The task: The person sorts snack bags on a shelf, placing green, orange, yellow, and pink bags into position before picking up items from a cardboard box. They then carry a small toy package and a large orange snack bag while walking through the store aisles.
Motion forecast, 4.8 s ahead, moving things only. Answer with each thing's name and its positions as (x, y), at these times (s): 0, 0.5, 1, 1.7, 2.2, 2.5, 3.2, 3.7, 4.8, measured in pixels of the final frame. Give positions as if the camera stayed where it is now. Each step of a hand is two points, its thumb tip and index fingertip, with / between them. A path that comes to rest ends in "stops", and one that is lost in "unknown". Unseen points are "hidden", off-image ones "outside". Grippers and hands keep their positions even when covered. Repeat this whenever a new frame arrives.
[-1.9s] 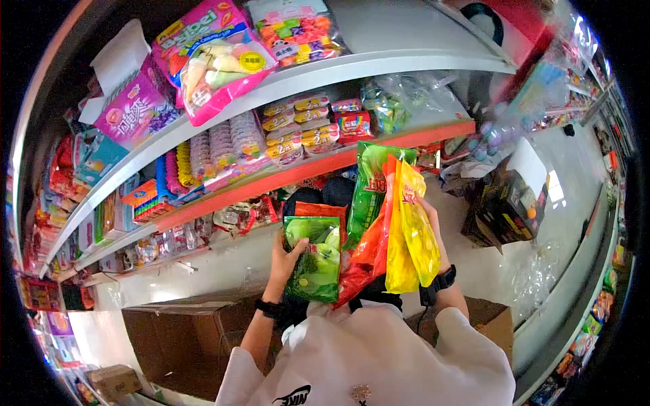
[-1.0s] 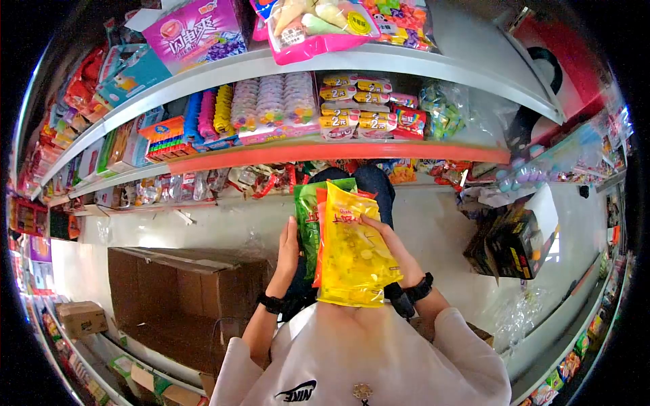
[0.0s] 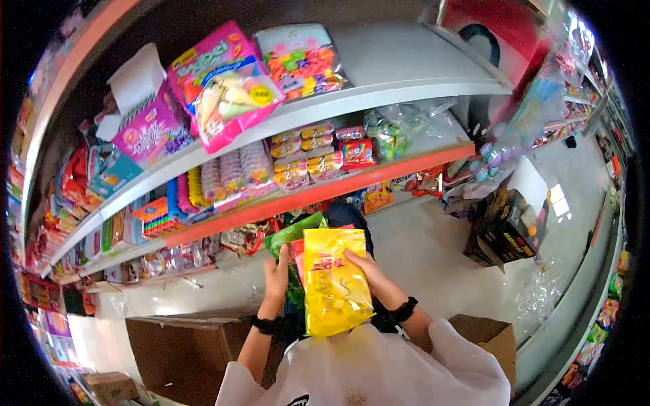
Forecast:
green snack bags: (289, 244) (387, 68) (360, 50) (415, 36) stops
orange snack bags: (334, 250) (334, 250) (334, 250) (334, 250) (334, 250) (334, 250) (336, 251) (325, 252) (307, 253)
yellow snack bags: (336, 281) (414, 272) (417, 263) (424, 263) (393, 281) (393, 281) (389, 288) (404, 275) (401, 271)
pink peach candy bag: (298, 259) (391, 266) (398, 249) (408, 255) (369, 270) (374, 272) (364, 284) (384, 263) (380, 262)
left hand: (283, 248)/(287, 261) (345, 19)/(361, 29) (341, 24)/(333, 26) (406, 228)/(398, 205) (367, 255)/(368, 265) (367, 267)/(364, 259) (312, 249)/(320, 252) (306, 243)/(299, 250) (285, 227)/(298, 229)
right hand: (347, 251)/(337, 249) (431, 245)/(410, 239) (438, 237)/(414, 238) (439, 229)/(419, 221) (408, 258)/(388, 264) (408, 257)/(387, 260) (398, 259)/(377, 266) (418, 252)/(402, 250) (416, 246)/(399, 247)

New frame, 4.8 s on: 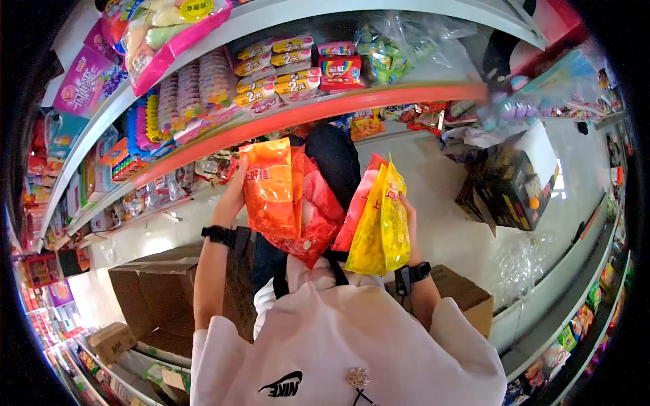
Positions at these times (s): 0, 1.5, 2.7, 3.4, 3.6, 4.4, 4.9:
orange snack bags: (272, 188) outside outside stops
yellow snack bags: (382, 221) (417, 225) (411, 185) (424, 189) (499, 150) outside outside
pink peach candy bag: (357, 206) (396, 202) (388, 139) (381, 125) (353, 121) (295, 143) (322, 150)
right hand: (403, 193)/(383, 191) (441, 210)/(423, 202) (443, 170)/(429, 165) (438, 218)/(427, 191) (482, 196)/(495, 161) outside unknown

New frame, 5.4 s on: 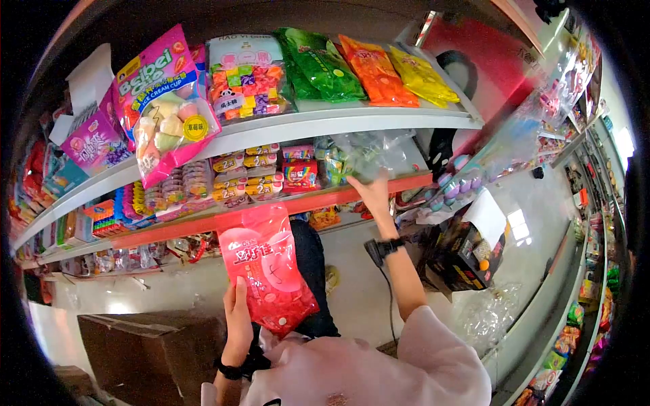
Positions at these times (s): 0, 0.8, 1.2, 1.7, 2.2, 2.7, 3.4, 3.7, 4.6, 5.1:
pink peach candy bag: (260, 256) (246, 261) (194, 171) (180, 103) (178, 98) (156, 119) (155, 117) (155, 116) (244, 283) (212, 287)
red lychee candy bags: (284, 309) (284, 309) (284, 309) (284, 309) (284, 309) (284, 309) (269, 290) (324, 256) (315, 280) (295, 279)
clear bag of green candies: (347, 160) (365, 155) (374, 154) (392, 151) (404, 150) (392, 149) stops
left hand: (238, 278)/(251, 272) (228, 287)/(237, 277) (162, 203)/(171, 194) (142, 103)/(156, 105) (140, 100)/(153, 99) (108, 133)/(121, 118) (122, 122)/(131, 114) (119, 119)/(128, 110) (241, 300)/(248, 294) (192, 302)/(202, 294)
right hand: (347, 181)/(367, 166) (364, 146)/(381, 141) (383, 140)/(391, 146) (407, 139)/(410, 141) (425, 142)/(431, 138) (389, 187)/(394, 185) (293, 294)/(293, 280) (349, 256)/(340, 247) (332, 266)/(317, 273) (325, 263)/(310, 263)

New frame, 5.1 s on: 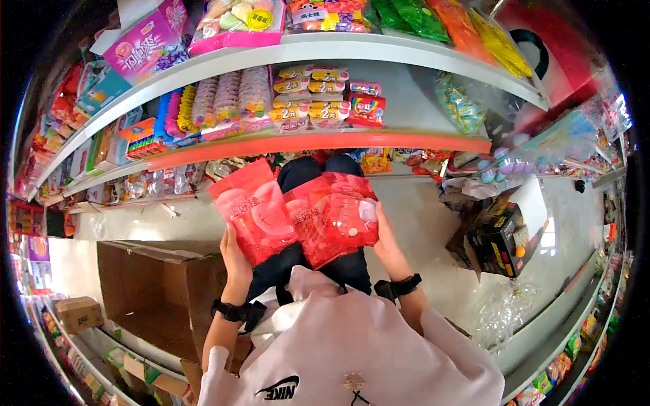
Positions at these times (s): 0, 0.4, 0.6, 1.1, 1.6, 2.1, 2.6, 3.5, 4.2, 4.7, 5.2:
pink peach candy bag: (254, 210) (256, 210) (263, 212) (256, 206) (313, 220) (316, 221) (328, 228) (236, 204) (245, 193) (281, 177) (318, 161)
pink peach candy bag: (310, 223) (310, 223) (310, 223) (310, 223) (337, 247) (347, 229) (351, 231) (261, 204) (272, 208) hidden hidden
red lychee candy bags: (350, 211) (343, 204) (359, 198) (390, 194) (374, 211) (358, 212) (366, 209) (358, 240) (364, 210) (292, 228) (288, 216)
left hand: (228, 224)/(241, 218) (229, 221)/(241, 215) (237, 222)/(247, 217) (229, 216)/(241, 210) (290, 232)/(297, 236) (309, 222)/(301, 218) (315, 223)/(318, 220) (202, 203)/(211, 201) (214, 184)/(220, 183) (287, 193)/(296, 188) (289, 173)/(305, 174)
right hand: (381, 203)/(364, 200) (366, 204)/(365, 203) (381, 198)/(381, 204) (408, 194)/(403, 192) (371, 202)/(356, 199) (368, 214)/(357, 210) (365, 209)/(351, 207) (376, 230)/(366, 231) (381, 196)/(387, 198) (305, 196)/(304, 187) (310, 192)/(308, 183)

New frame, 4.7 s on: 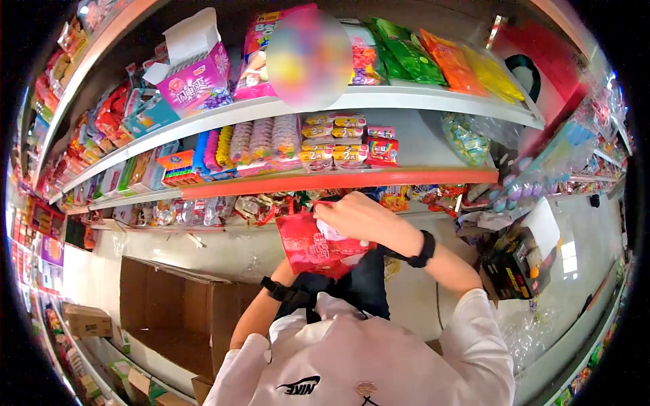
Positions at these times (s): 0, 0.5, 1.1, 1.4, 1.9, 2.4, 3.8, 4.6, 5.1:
pink peach candy bag: (311, 205) (341, 193) (326, 196) (334, 197) (309, 204) (332, 152) (263, 158) hidden hidden
pink peach candy bag: hidden hidden (327, 204) (335, 204) (310, 211) (334, 160) (266, 166) hidden hidden
red lychee candy bags: (320, 244) (316, 237) (357, 233) (360, 238) (359, 238) (355, 240) (352, 242) (288, 249) (278, 251)
left hand: (315, 220)/(322, 216) (317, 202)/(330, 204) (300, 187)/(311, 186) (307, 187)/(316, 185) (274, 197)/(285, 195) (282, 112)/(295, 107) (216, 134)/(228, 131) (253, 236)/(270, 229) (254, 242)/(261, 239)
right hand: (330, 220)/(329, 213) (335, 219)/(333, 211) (385, 229)/(384, 222) (384, 241)/(383, 236) (383, 238)/(378, 240) (374, 237)/(368, 237) (367, 237)/(359, 236) (304, 225)/(311, 233) (205, 117)/(216, 91)

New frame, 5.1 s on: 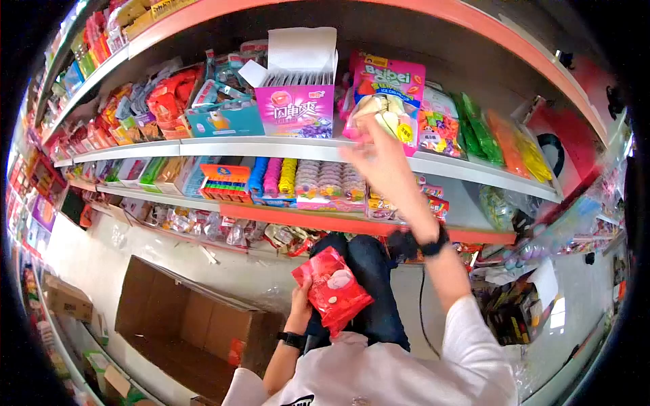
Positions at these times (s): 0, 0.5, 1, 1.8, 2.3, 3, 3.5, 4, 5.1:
pink peach candy bag: hidden hidden hidden hidden hidden hidden hidden (339, 278) (307, 85)
red lychee candy bags: (332, 289) (329, 290) (327, 290) (329, 290) (328, 291) (336, 292) (357, 289) (373, 275) (366, 288)
purple candy display box: (297, 104) (297, 104) (298, 104) outside hidden hidden hidden hidden hidden
left hand: (310, 278)/(315, 276) (307, 277)/(312, 275) (304, 280)/(310, 275) (305, 279)/(310, 274) (304, 280)/(310, 275) (315, 278)/(320, 277) (336, 271)/(341, 280) (324, 262)/(336, 268) (287, 44)/(283, 52)
right hand: (342, 154)/(356, 130) (315, 96)/(330, 83) (312, 95)/(327, 82) unknown

